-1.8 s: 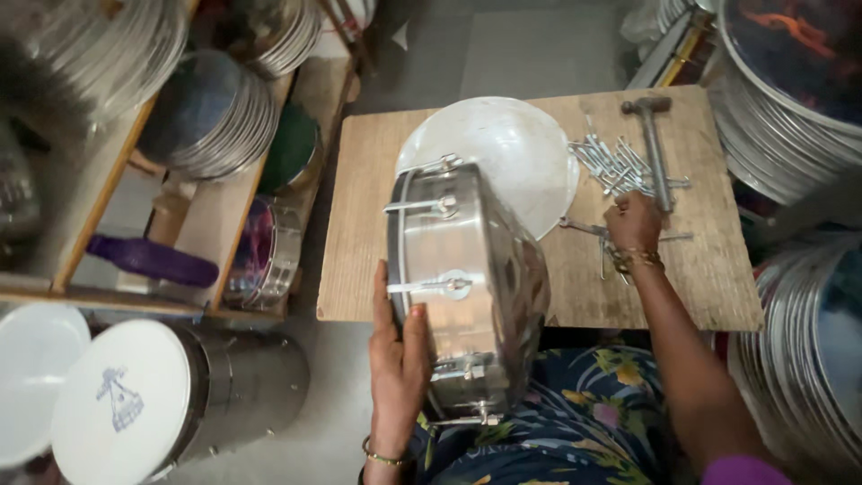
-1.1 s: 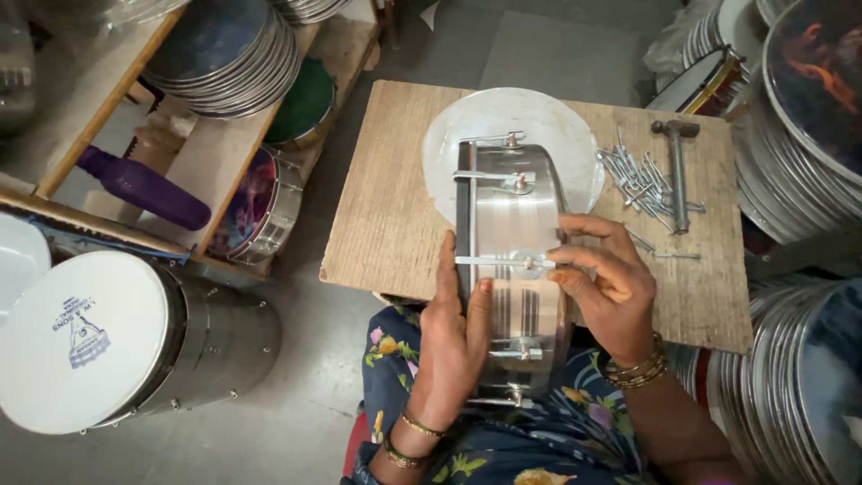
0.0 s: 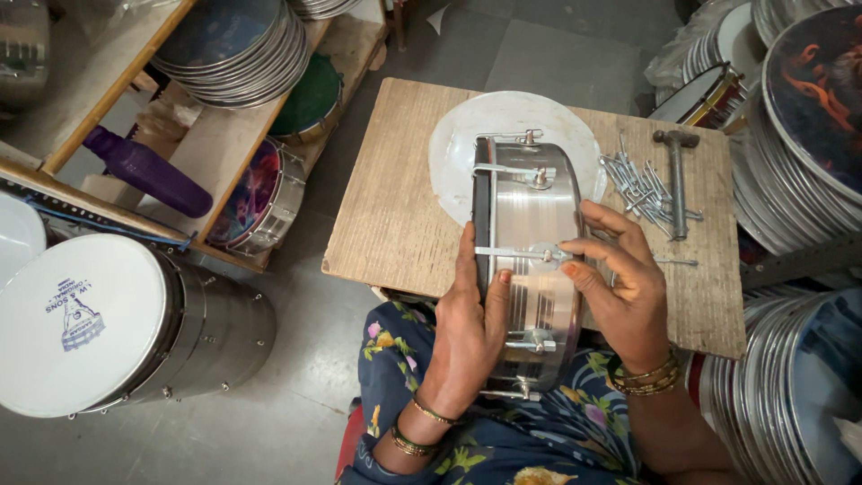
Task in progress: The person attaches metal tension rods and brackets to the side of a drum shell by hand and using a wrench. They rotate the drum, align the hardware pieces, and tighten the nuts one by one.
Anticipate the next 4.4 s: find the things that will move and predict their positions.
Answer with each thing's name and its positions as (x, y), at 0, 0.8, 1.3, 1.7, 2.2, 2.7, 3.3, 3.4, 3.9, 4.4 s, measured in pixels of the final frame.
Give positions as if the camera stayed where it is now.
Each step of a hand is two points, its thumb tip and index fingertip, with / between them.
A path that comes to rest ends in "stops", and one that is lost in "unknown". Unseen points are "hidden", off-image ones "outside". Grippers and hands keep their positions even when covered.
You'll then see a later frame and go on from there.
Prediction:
small metal nut: (564, 256) (560, 256) (560, 254) (572, 265) (569, 268) (568, 270) (570, 276) (574, 277) (572, 275) (559, 271)
left hand: (503, 275)/(462, 221) (504, 277)/(463, 226) (503, 278)/(461, 227) (510, 279)/(469, 227) (512, 283)/(472, 228) (513, 286)/(474, 229) (515, 292)/(476, 235) (516, 292)/(477, 234) (516, 288)/(478, 230) (501, 283)/(462, 231)
right hand: (563, 269)/(565, 245) (561, 262)/(566, 245) (555, 262)/(568, 243) (567, 269)/(575, 249) (571, 271)/(578, 255) (573, 275)/(579, 262) (576, 277)/(580, 266) (581, 277)/(583, 264) (576, 275)/(584, 248) (559, 272)/(569, 253)

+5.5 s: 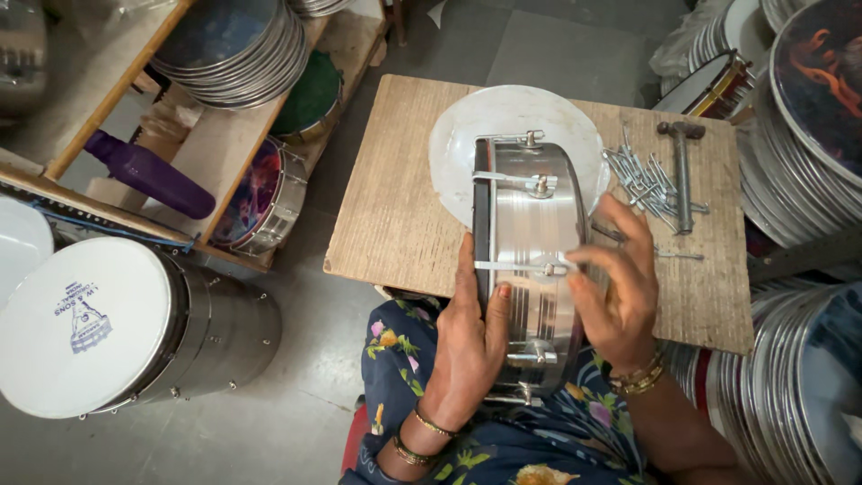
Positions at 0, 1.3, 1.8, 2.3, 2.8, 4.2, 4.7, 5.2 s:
steel drum with tension rods: (528, 267) (532, 270) (526, 264) (533, 259) (533, 249) (529, 239) (518, 248) (531, 251)
small steel wrench: hidden hidden (609, 228) (609, 228) (609, 228) (596, 289) (595, 295) (646, 252)
small metal nut: (560, 269) (570, 271) (549, 274) (553, 283) (542, 276) (546, 265) (540, 265) (564, 272)
right hand: (569, 272)/(571, 255) (573, 278)/(573, 256) (555, 275)/(550, 263) (634, 235)/(636, 222) (621, 266)/(629, 261) (598, 324)/(584, 304) (589, 328)/(579, 310) (667, 242)/(671, 242)

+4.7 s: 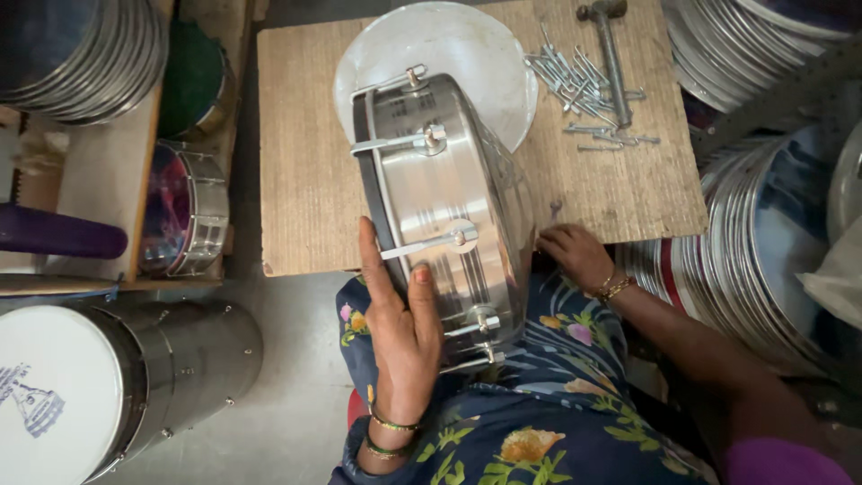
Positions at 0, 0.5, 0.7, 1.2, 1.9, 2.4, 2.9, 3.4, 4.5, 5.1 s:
steel drum with tension rods: (442, 222) (451, 229) (459, 230) (460, 225) (460, 217) stops
small steel wrench: (550, 225) (587, 177) (610, 185) (585, 245) (549, 299) (528, 210) (557, 299) (537, 213) (553, 302) (565, 247)
small metal nut: (470, 234) (492, 244) (502, 245) (516, 253) (519, 255) (520, 258) (521, 265) stops
left hand: (415, 271)/(359, 223) (434, 275)/(369, 224) (446, 283)/(393, 230) (460, 287)/(406, 234) (462, 285)/(409, 231) (465, 292)/(409, 238) (471, 295)/(417, 241) stops
right hand: (553, 255)/(540, 241) (609, 156)/(614, 154) (640, 141)/(643, 109) (634, 213)/(641, 184) (572, 319)/(587, 299) (548, 163)/(538, 141) (622, 318)/(602, 293) (573, 166)/(562, 133) (582, 313)/(602, 286) (610, 232)/(627, 187)

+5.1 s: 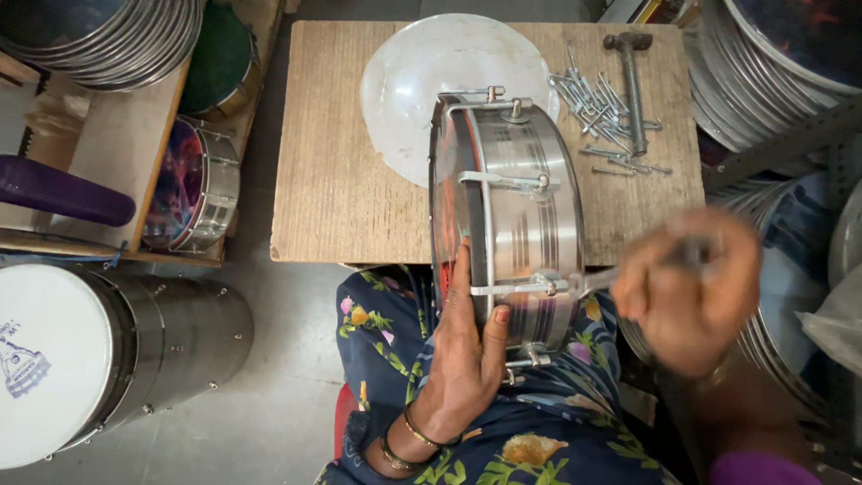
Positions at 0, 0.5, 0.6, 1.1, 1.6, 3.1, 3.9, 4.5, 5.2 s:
small steel wrench: (630, 269) (580, 239) (574, 228) (591, 325) (614, 237) (562, 222) (565, 224) (589, 245) (595, 290)
right hand: (659, 260)/(683, 219) (591, 207)/(575, 177) (579, 185)/(554, 165) (584, 347)/(629, 351) (647, 221)/(650, 161) (573, 177)/(547, 150) (574, 178)/(546, 155) (591, 229)/(592, 183) (591, 284)/(601, 262)

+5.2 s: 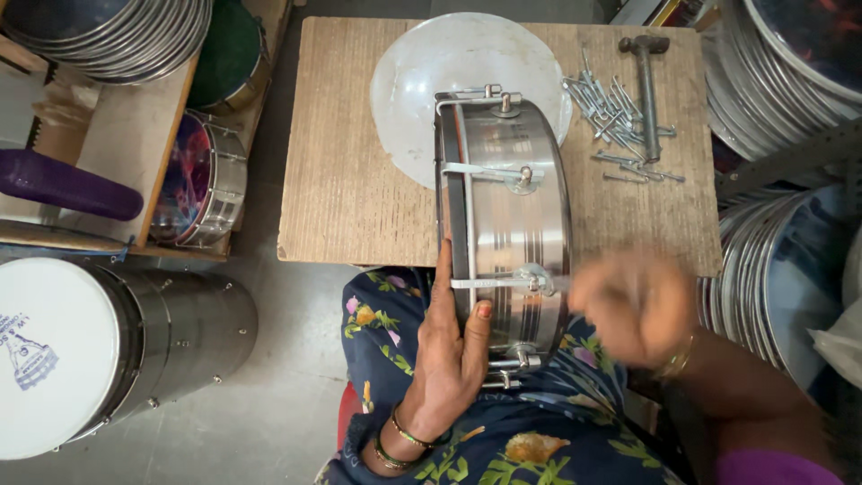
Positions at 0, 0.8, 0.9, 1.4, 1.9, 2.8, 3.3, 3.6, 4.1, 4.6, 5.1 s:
small steel wrench: (593, 292) (594, 253) (561, 222) (582, 334) (610, 240) (612, 317) (565, 232) (616, 317) (561, 222) (587, 334) (616, 241)
left hand: (484, 303)/(440, 243) (484, 302)/(439, 241) (487, 303)/(442, 244) (487, 303)/(439, 244) (487, 301)/(441, 242) (488, 306)/(442, 246) (486, 304)/(451, 272) (485, 303)/(451, 268) stops
right hand: (590, 286)/(600, 264) (602, 224)/(603, 195) (565, 186)/(547, 163) (564, 368)/(597, 356) (625, 226)/(622, 184) (608, 340)/(627, 303) (575, 201)/(557, 174) (619, 340)/(650, 297) (567, 181)/(541, 163) (577, 357)/(598, 340) (647, 218)/(650, 166)

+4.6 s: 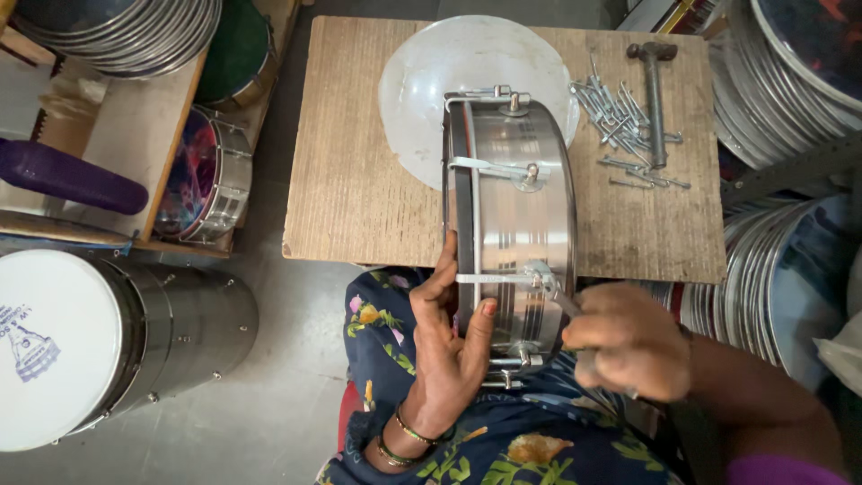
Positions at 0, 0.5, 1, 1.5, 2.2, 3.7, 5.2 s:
small steel wrench: (590, 334) (620, 243) (576, 234) (593, 334) (595, 330) (624, 312) (634, 257)
left hand: (490, 303)/(456, 267) (493, 303)/(460, 266) (496, 307)/(464, 267) (494, 306)/(461, 269) (497, 309)/(466, 270) (496, 305)/(460, 246) (490, 302)/(454, 248)
right hand: (579, 357)/(601, 340) (650, 221)/(654, 169) (588, 202)/(570, 173) (591, 354)/(611, 340) (597, 348)/(605, 324) (625, 313)/(645, 286) (646, 238)/(655, 204)

